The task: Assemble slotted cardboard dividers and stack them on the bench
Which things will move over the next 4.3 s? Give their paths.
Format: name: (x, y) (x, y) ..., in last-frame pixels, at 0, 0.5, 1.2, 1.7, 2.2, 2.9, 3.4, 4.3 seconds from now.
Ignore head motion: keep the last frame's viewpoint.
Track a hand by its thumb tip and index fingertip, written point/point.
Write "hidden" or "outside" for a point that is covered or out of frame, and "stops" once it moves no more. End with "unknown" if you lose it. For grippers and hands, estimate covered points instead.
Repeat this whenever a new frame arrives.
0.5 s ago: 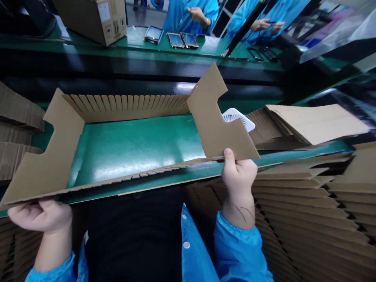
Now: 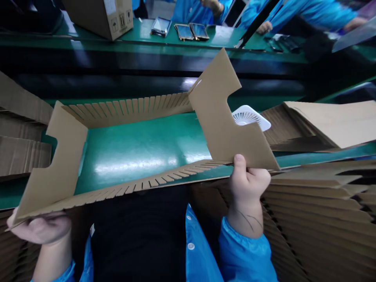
notched cardboard end panel: (222, 121) (229, 127) (238, 134) (237, 117) (235, 115) (217, 123) (218, 122) (205, 131)
notched cardboard end panel: (62, 157) (64, 162) (59, 166) (61, 163) (61, 163) (62, 162) (61, 160) (58, 161)
long slotted cardboard strip: (130, 110) (146, 111) (128, 111) (128, 109) (130, 108) (130, 109) stops
long slotted cardboard strip: (135, 186) (137, 191) (141, 196) (141, 196) (141, 196) (141, 196) (148, 191) (142, 192)

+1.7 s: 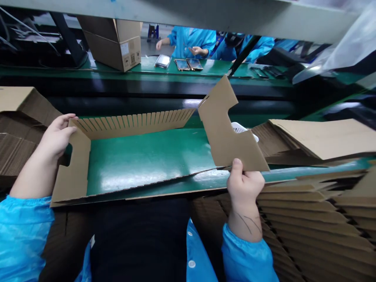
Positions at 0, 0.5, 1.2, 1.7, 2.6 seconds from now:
notched cardboard end panel: (224, 132) (223, 130) (209, 136) (209, 135) (199, 143)
long slotted cardboard strip: (141, 188) (141, 188) (141, 188) (149, 185) (144, 187)
right hand: (235, 161)/(232, 162) (235, 157)/(232, 157) (223, 154)/(222, 161) (231, 155)/(231, 168) (219, 155)/(213, 148)

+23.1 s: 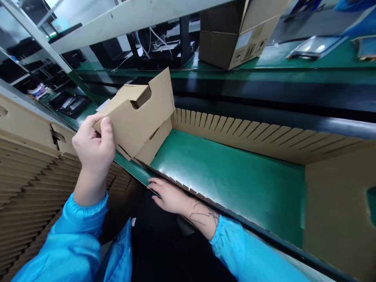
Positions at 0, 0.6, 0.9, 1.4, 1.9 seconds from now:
notched cardboard divider panel: (142, 119) (146, 126) (146, 121) (150, 128) (157, 133)
left hand: (106, 120)/(109, 119) (116, 122)/(115, 120) (114, 121)/(114, 119) (123, 128)/(123, 126) (136, 144)/(135, 135)

